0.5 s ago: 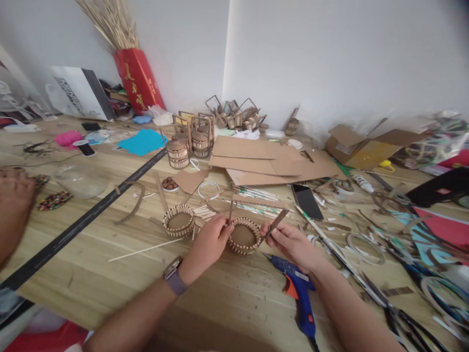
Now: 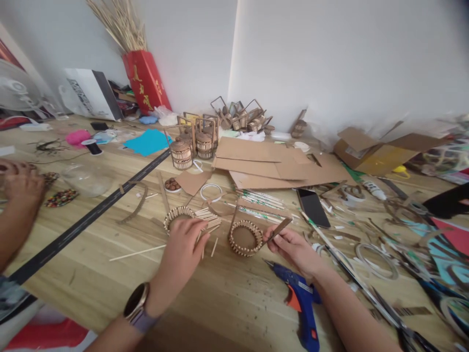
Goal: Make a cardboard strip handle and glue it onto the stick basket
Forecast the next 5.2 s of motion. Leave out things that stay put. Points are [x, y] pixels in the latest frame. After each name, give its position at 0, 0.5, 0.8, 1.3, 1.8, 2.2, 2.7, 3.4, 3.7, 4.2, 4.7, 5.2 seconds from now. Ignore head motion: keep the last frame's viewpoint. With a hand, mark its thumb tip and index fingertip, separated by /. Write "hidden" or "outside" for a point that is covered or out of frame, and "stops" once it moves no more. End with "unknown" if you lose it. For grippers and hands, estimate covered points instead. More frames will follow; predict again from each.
round stick basket with cardboard handle strips: [245, 238] [246, 237] [248, 234] [253, 239] [251, 239] [248, 244] [248, 244] [248, 244] [247, 245] [247, 246] [246, 248] [247, 250]
round stick basket without handle: [179, 218] [183, 223] [231, 256] [251, 237] [251, 230] [249, 230] [250, 229] [249, 229] [248, 230] [249, 230] [249, 232] [251, 235]
left hand: [206, 232]/[209, 224] [181, 235]/[186, 237] [224, 272]/[228, 273] [246, 256]/[248, 258] [247, 247]/[250, 244] [239, 247]/[228, 208] [245, 252]/[240, 212] [246, 252]/[239, 213] [243, 255]/[239, 212] [242, 248]/[232, 210] [236, 226]/[238, 223] [237, 231]/[239, 228]
right hand: [273, 235]/[265, 239] [273, 236]/[263, 231] [272, 236]/[264, 234] [270, 240]/[261, 229] [261, 250]/[262, 223] [257, 249]/[263, 218] [252, 247]/[259, 220] [254, 246]/[259, 219] [254, 248]/[257, 220] [268, 243]/[267, 225] [270, 234]/[267, 231] [273, 234]/[271, 243]

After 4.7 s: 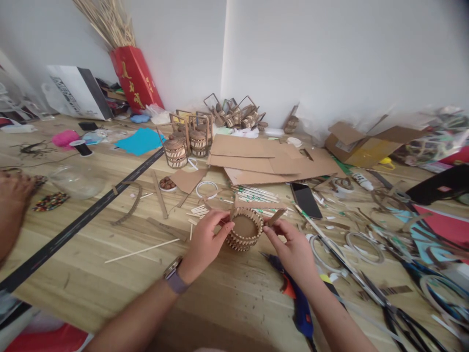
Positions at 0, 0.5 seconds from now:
right hand: [265, 227]/[263, 225] [268, 226]/[267, 236]

